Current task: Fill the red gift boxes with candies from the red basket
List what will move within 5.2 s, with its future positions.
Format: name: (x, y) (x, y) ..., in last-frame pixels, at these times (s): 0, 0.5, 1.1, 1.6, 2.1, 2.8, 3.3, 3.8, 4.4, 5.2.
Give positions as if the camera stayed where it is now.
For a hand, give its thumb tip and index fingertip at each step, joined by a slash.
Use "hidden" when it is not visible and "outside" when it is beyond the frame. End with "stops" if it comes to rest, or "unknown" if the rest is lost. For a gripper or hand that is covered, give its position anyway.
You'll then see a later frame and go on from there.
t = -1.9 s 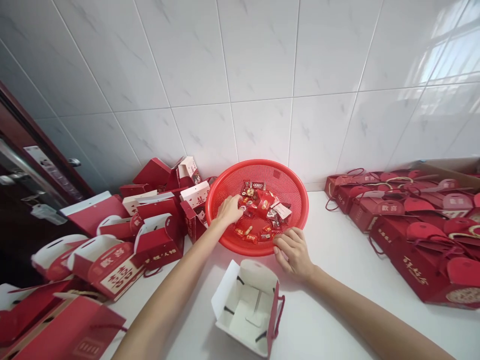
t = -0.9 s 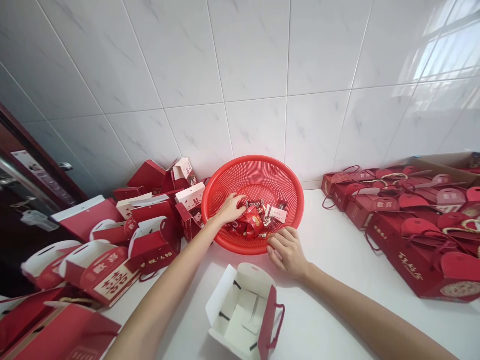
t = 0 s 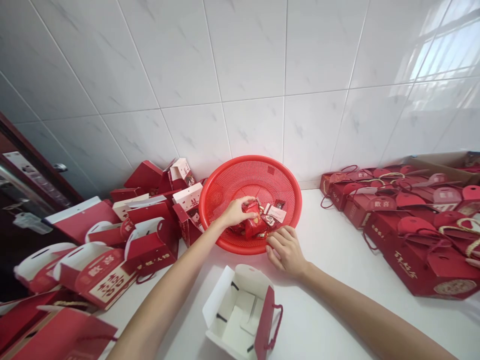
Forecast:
bunch of dark red wrapped candies: hidden hidden hidden hidden hidden hidden hidden (262, 212) (256, 202) (258, 210)
left hand: (257, 215)/(257, 200) (245, 193)/(244, 195) (243, 200)/(246, 199) (252, 207)/(245, 210) (258, 226)/(262, 221) (261, 230)/(260, 225) (261, 225)/(258, 226) (258, 203)/(258, 204) (252, 201)/(255, 199) (243, 208)/(244, 200)
right hand: (269, 244)/(266, 248) (268, 243)/(266, 247) (268, 242)/(266, 246) (269, 242)/(267, 246) (270, 240)/(267, 243) (270, 239)/(267, 243) (270, 238)/(267, 243) (269, 228)/(267, 231) (248, 210)/(255, 205) (253, 205)/(256, 206)

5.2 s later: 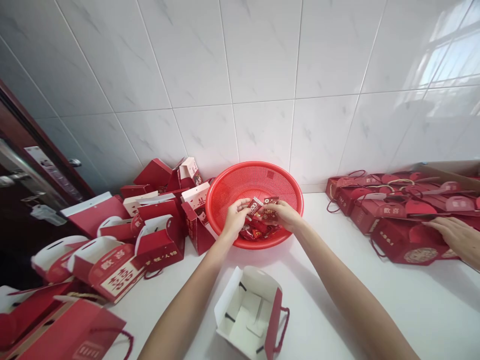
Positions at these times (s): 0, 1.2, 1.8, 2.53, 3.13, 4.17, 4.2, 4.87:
bunch of dark red wrapped candies: (265, 211) (269, 211) (274, 211) (272, 210) (267, 207) (293, 188) (293, 187) (284, 194)
left hand: (251, 209)/(252, 200) (258, 243)/(255, 223) (257, 234)/(259, 233) (251, 205)/(251, 204) (256, 197)/(261, 195) (273, 207)/(265, 207) (272, 205)/(264, 206) (265, 201)/(268, 202)

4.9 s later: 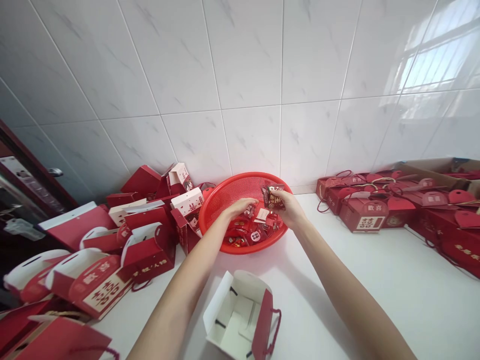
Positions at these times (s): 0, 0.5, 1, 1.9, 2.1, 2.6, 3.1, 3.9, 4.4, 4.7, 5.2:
bunch of dark red wrapped candies: (273, 197) (273, 205) (275, 206) (277, 204) (277, 204) (274, 203) (274, 203) (274, 197) (273, 200) (273, 201) (253, 241)
small red wrapped candy: hidden hidden hidden (264, 211) (256, 199) (255, 198) (252, 201) (245, 199) (246, 201) (245, 207) (236, 277)
left hand: (256, 204)/(260, 205) (264, 217)/(267, 216) (267, 229)/(270, 220) (272, 218)/(272, 216) (262, 202)/(264, 199) (260, 199)/(261, 196) (260, 204)/(258, 197) (248, 206)/(248, 195) (251, 213)/(254, 210) (250, 216)/(243, 226) (231, 277)/(234, 272)
right hand: (269, 190)/(270, 191) (266, 198)/(269, 199) (268, 197)/(272, 197) (272, 195)/(276, 197) (271, 195)/(276, 196) (268, 196)/(269, 195) (268, 196)/(270, 195) (260, 195)/(263, 193) (255, 198)/(254, 199) (255, 200)/(254, 200) (241, 279)/(235, 261)

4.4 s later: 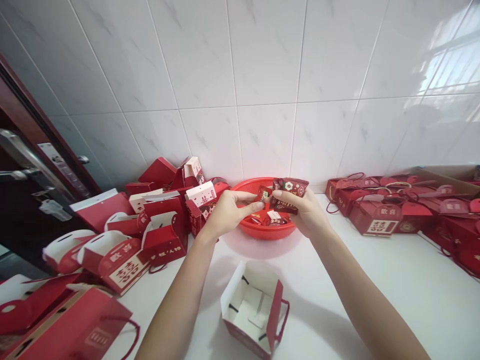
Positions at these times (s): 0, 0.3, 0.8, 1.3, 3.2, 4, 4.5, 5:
red gift box with cord handles: (253, 309) (253, 309) (253, 309) (256, 303) (265, 285) (264, 257) (255, 260) (251, 267)
bunch of dark red wrapped candies: (289, 195) (289, 196) (271, 231) (262, 230) (260, 278) (258, 259) (258, 259) hidden
small red wrapped candy: (263, 194) (263, 200) (256, 262) (255, 305) hidden hidden hidden hidden
left hand: (267, 207)/(268, 204) (266, 209)/(258, 219) (247, 264)/(249, 260) (253, 254)/(255, 249) (247, 246)/(257, 241) (255, 225)/(260, 224) (245, 229)/(252, 228) (247, 250)/(259, 239)
right hand: (273, 191)/(271, 193) (274, 193)/(271, 194) (261, 264)/(255, 248) (255, 254)/(253, 246) (266, 279)/(272, 288) (285, 252)/(277, 245) (284, 248)/(278, 240) (262, 244)/(266, 248)

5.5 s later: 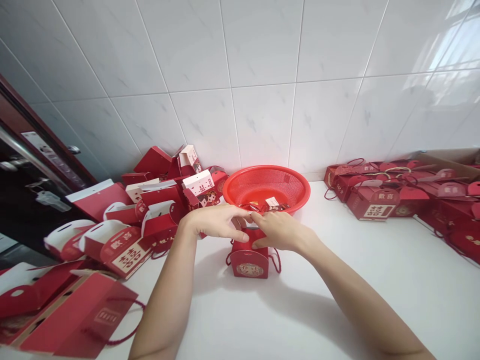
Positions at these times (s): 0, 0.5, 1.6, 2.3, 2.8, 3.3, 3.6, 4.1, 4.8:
left hand: (248, 241)/(258, 228) (246, 265)/(252, 242) (242, 242)/(248, 214) (241, 245)/(249, 236) (241, 248)/(250, 236) (243, 248)/(250, 239) (244, 249)/(249, 244) (243, 249)/(251, 236) (245, 247)/(250, 241)
right hand: (254, 245)/(253, 226) (257, 251)/(255, 237) (264, 234)/(253, 217) (268, 244)/(267, 246) (266, 245)/(263, 245) (267, 245)/(264, 248) (266, 245)/(265, 249) (265, 246)/(259, 242) (255, 240)/(257, 247)

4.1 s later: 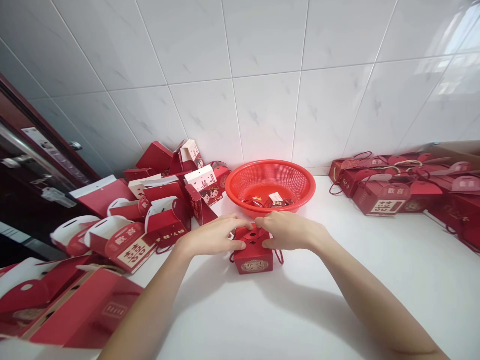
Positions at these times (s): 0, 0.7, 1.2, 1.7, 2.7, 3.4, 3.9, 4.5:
red gift box with cord handles: (253, 250) (254, 250) (254, 251) (254, 251) (258, 251) (263, 249) stops
left hand: (247, 245)/(255, 231) (249, 243)/(254, 237) (250, 244)/(252, 240) (249, 244)/(252, 240) (250, 233)/(256, 227) (253, 235)/(258, 218) stops
right hand: (270, 242)/(263, 238) (259, 236)/(261, 243) (260, 237)/(262, 246) (255, 239)/(255, 242) (263, 241)/(265, 241) (269, 236)/(268, 237) (268, 235)/(272, 235) (278, 227)/(280, 228)

